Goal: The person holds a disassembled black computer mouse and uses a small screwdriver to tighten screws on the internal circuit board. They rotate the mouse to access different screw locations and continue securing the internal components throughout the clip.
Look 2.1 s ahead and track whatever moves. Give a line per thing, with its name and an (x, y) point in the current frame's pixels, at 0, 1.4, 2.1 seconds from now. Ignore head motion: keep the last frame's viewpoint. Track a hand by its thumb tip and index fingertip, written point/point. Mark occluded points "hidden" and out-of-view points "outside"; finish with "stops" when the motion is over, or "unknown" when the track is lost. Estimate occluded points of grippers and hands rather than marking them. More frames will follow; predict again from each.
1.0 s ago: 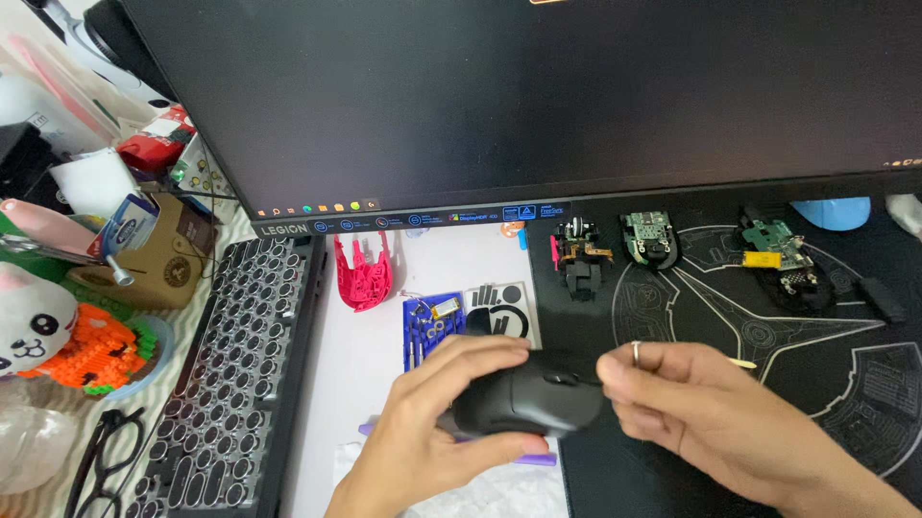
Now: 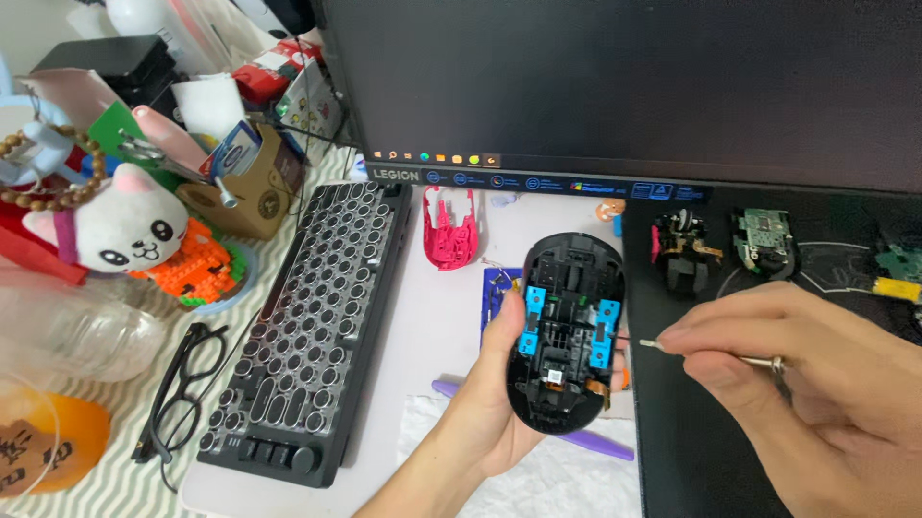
small silver screwdriver: (720, 355) (640, 364) (605, 381)
left hand: (509, 293)/(610, 311) (528, 296)/(599, 299) (513, 286)/(598, 304)
right hand: (696, 341)/(665, 338) (612, 370)/(610, 373) (591, 417)/(574, 385)

